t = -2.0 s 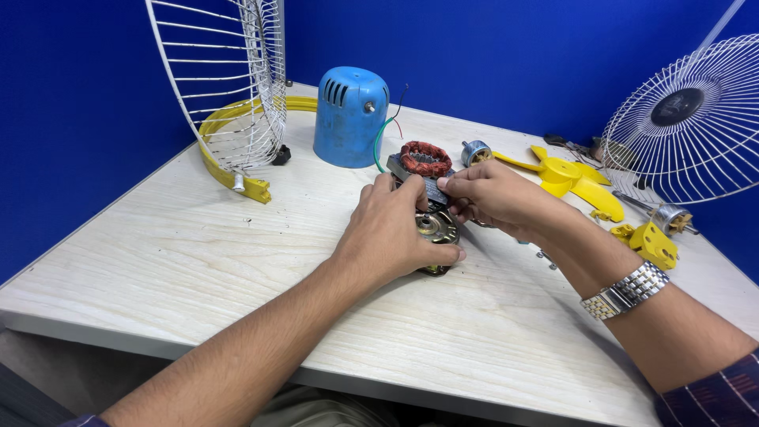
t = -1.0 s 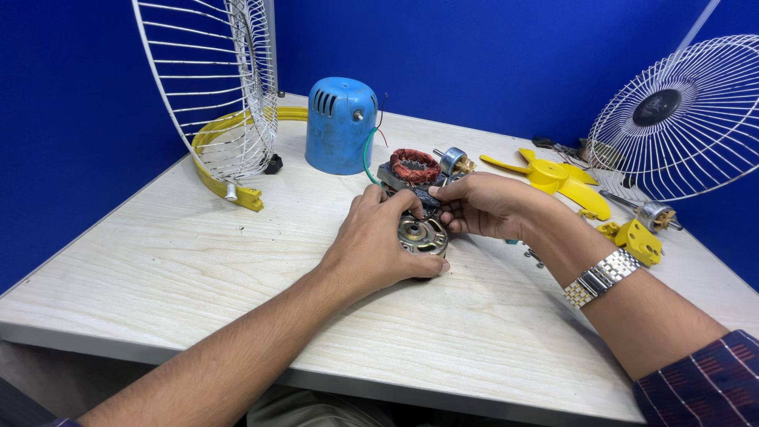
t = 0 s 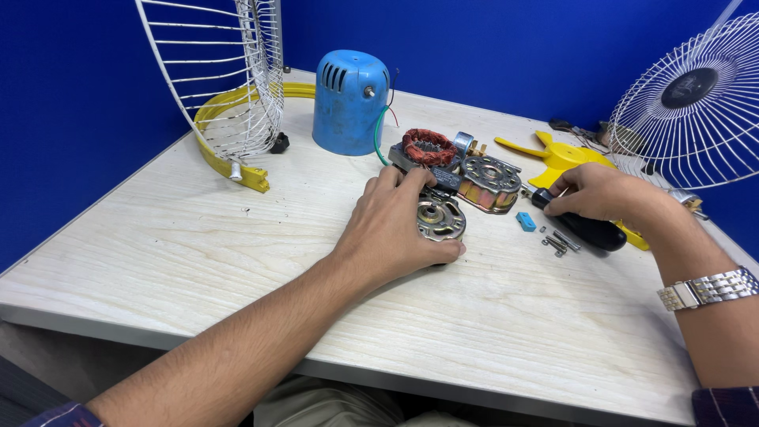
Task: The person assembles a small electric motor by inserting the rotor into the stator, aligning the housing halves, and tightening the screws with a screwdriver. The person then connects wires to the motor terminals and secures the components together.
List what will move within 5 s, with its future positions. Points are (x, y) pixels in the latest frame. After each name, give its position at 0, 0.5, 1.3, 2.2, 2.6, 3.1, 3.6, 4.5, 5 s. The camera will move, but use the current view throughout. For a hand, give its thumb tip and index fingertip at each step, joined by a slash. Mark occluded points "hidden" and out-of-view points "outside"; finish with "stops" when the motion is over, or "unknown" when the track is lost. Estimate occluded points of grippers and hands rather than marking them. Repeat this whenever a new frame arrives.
black-handled screwdriver: (567, 217) (622, 172) (609, 77) (519, 72) (513, 70) (494, 68) (502, 67) (515, 67) (583, 111)
right hand: (545, 210)/(553, 195) (608, 163)/(592, 141) (752, 29)/(594, 66) (515, 71)/(492, 84) (505, 77)/(489, 83) (480, 77)/(476, 83) (486, 78)/(482, 82) (506, 85)/(509, 42) (575, 125)/(584, 124)

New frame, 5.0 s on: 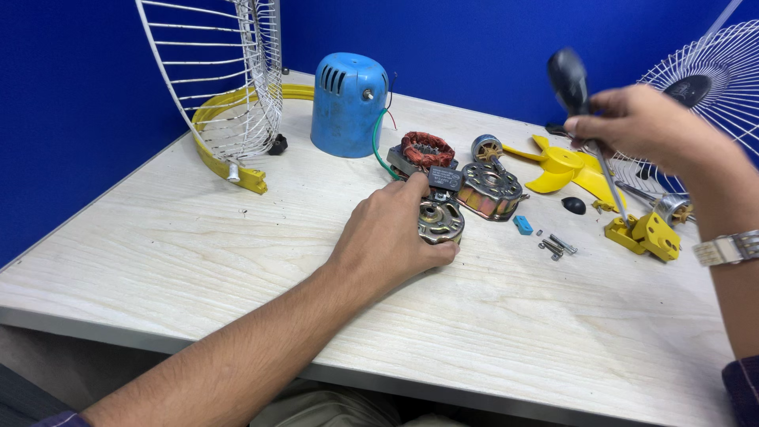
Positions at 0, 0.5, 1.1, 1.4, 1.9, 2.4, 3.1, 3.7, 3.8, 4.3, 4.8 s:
black-handled screwdriver: (581, 119) (542, 190) hidden hidden hidden hidden (545, 191) stops
brass-colored motor housing half: (436, 228) (435, 229) (435, 229) (436, 231) (441, 229) (439, 233) (439, 233) (439, 233) (439, 233) (431, 231) (451, 241)
small dark gray capacitor: (445, 179) (445, 179) (445, 179) (445, 179) (445, 179) (438, 177) (443, 175) (426, 172) (425, 176) (424, 178) (414, 181)
stator with red copper windings: (425, 154) (425, 154) (425, 154) (425, 154) (425, 154) (425, 154) (441, 153) (426, 151) (422, 150) (411, 149) (410, 153)
left hand: (445, 254)/(421, 204) (449, 253)/(424, 205) (452, 253)/(423, 181) (459, 257)/(421, 182) (454, 258)/(425, 203) (441, 210)/(410, 171) (446, 188)/(427, 178) (433, 184)/(421, 172) (425, 188)/(417, 164) (422, 190)/(418, 166) (425, 186)/(414, 186)
right hand: (573, 132)/(582, 131) (527, 194)/(548, 184) (447, 190)/(450, 180) (444, 195)/(458, 189) (445, 189)/(455, 185) (448, 191)/(455, 189) (455, 188)/(458, 182) (444, 180)/(450, 175) (443, 183)/(448, 177) (410, 239)/(451, 220) (440, 230)/(443, 184)

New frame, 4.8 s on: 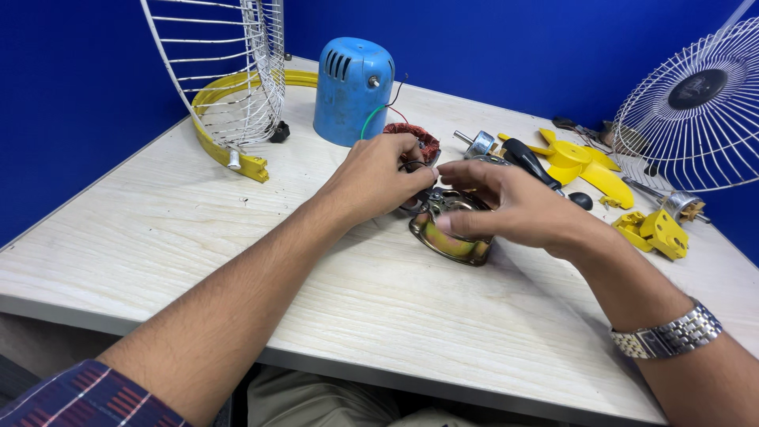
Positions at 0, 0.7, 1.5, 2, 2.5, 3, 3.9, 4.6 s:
black-handled screwdriver: (546, 179) (546, 179) (546, 179) (546, 179) (577, 127) (492, 88) (496, 82) (466, 90)
small dark gray capacitor: (415, 170) (417, 187) (423, 186) (419, 186) hidden hidden hidden hidden
left hand: (425, 176)/(414, 176) (433, 173)/(420, 178) (431, 168)/(415, 177) (429, 163)/(413, 177) (421, 149)/(415, 167) (424, 157)/(420, 170) stops
right hand: (440, 220)/(443, 175) (436, 201)/(440, 196) (441, 197)/(442, 194) (557, 180)/(568, 181) (579, 138)/(587, 157) (512, 61)/(509, 50) (497, 40)/(505, 63) (461, 44)/(474, 70)

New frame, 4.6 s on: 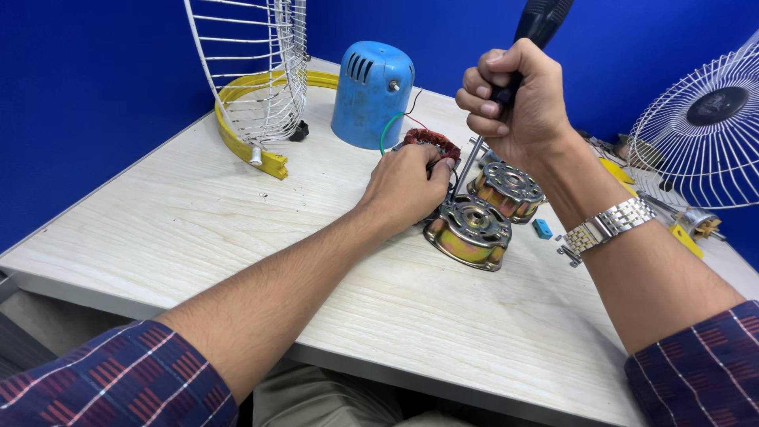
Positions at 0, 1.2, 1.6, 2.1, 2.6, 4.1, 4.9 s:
black-handled screwdriver: (504, 95) (513, 82) (518, 77) (523, 75) (540, 54) (551, 59) (544, 64)
right hand: (492, 51)/(503, 77) (518, 69)/outside (524, 66)/outside (531, 35)/outside (507, 15)/outside (510, 26)/outside (511, 34)/outside

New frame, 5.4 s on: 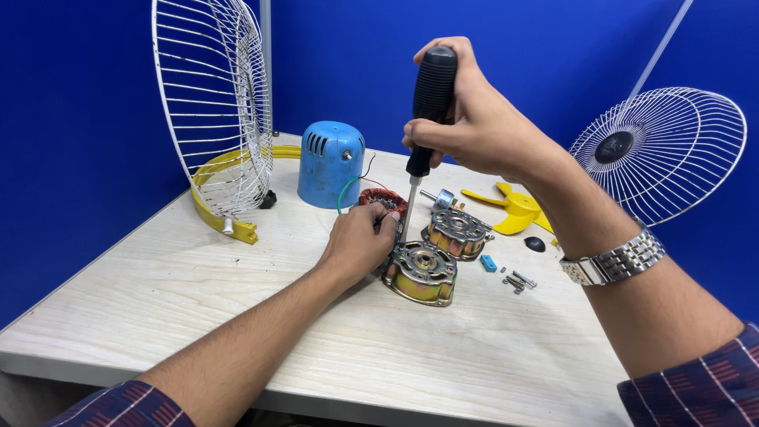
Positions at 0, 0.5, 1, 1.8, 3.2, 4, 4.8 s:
black-handled screwdriver: (422, 145) (471, 156) (458, 149) (443, 138) (466, 169) (457, 148) (442, 144)
right hand: (413, 127)/(427, 62) (473, 130)/(502, 90) (465, 135)/(480, 65) (444, 112)/(459, 61) (457, 148)/(502, 94) (446, 121)/(484, 69) (438, 127)/(452, 68)

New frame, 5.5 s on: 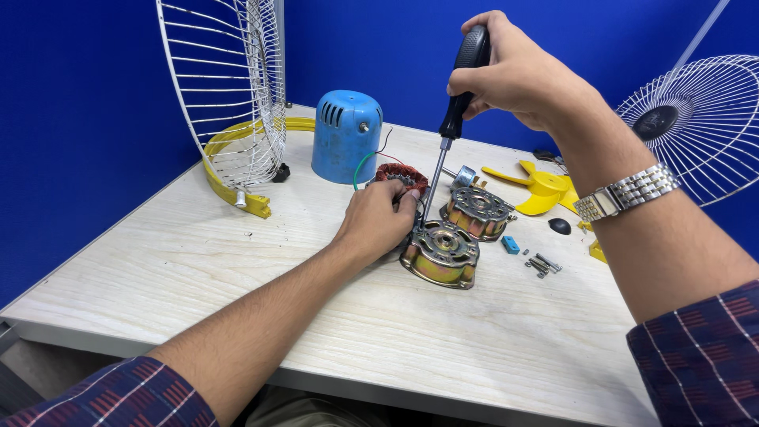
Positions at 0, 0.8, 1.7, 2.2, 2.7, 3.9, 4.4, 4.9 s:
black-handled screwdriver: (454, 116) (511, 133) (504, 130) (554, 151) (523, 204) (535, 216) stops
right hand: (452, 90)/(466, 33) (532, 108)/(561, 46) (531, 107)/(522, 81) (566, 143)/(584, 142) (522, 223)/(541, 204) (421, 228)/(419, 226) (419, 229)/(424, 225) (420, 227)/(426, 227)

